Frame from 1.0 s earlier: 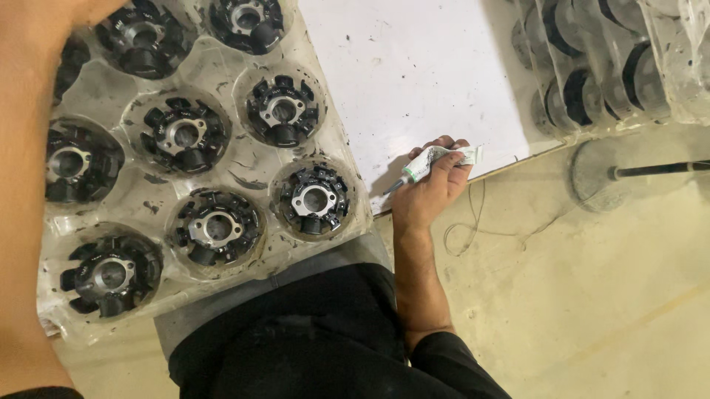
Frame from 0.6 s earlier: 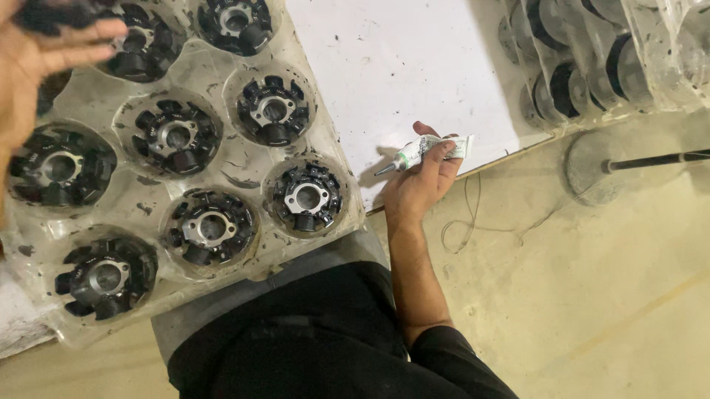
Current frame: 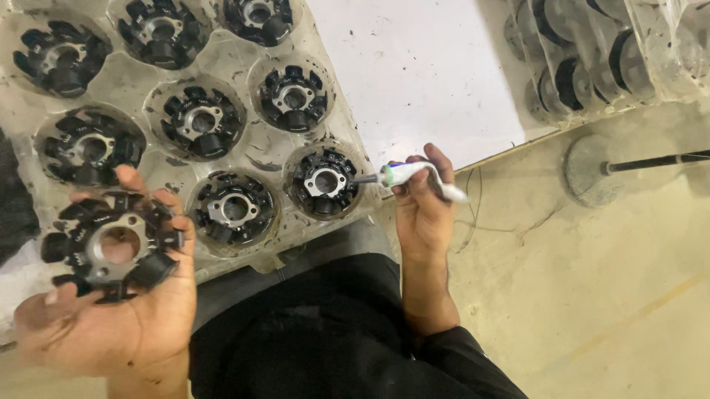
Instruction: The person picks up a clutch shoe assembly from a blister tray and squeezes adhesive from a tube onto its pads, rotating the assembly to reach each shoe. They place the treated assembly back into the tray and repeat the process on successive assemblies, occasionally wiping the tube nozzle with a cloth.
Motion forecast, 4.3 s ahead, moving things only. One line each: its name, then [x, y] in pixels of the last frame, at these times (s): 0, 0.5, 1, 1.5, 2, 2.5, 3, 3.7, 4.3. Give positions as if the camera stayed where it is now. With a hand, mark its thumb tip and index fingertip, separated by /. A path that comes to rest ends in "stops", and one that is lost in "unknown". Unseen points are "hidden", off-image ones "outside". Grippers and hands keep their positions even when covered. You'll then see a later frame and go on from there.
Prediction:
white and blue adhesive tube: [415, 174] [377, 301] [359, 331] [367, 340] [381, 323] [387, 249] [387, 328] [371, 334] [371, 333]
black clutch assembly with silver hub: [114, 245] [248, 264] [270, 274] [268, 273] [253, 276] [202, 308] [227, 317] [233, 309] [226, 301]
left hand: [64, 291]/[90, 214] [192, 258]/[246, 216] [218, 259]/[273, 227] [219, 260]/[275, 227] [197, 267]/[246, 226] [205, 333]/[202, 265] [256, 329]/[235, 273] [263, 320]/[242, 265] [248, 316]/[235, 259]
right hand: [421, 171]/[429, 147] [386, 329]/[409, 327] [356, 357]/[395, 357] [363, 370]/[400, 367] [387, 345]/[422, 347] [400, 250]/[410, 246] [382, 344]/[414, 333] [358, 341]/[406, 340] [366, 342]/[410, 342]

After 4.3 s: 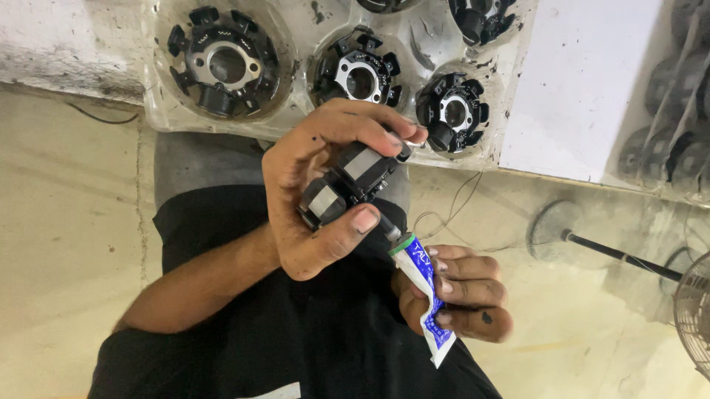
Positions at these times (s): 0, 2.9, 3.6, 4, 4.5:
white and blue adhesive tube: [422, 284] [496, 133] [488, 193] [425, 262] [413, 275]
black clutch assembly with silver hub: hidden hidden [340, 115] [354, 153] [358, 163]
left hand: [368, 211]/[384, 142] outside [312, 95]/[333, 44] [312, 120]/[360, 88] [315, 129]/[364, 101]
right hand: [420, 290]/[452, 309] [500, 135]/[494, 163] [502, 188]/[499, 215] [423, 279]/[454, 285] [403, 281]/[443, 303]

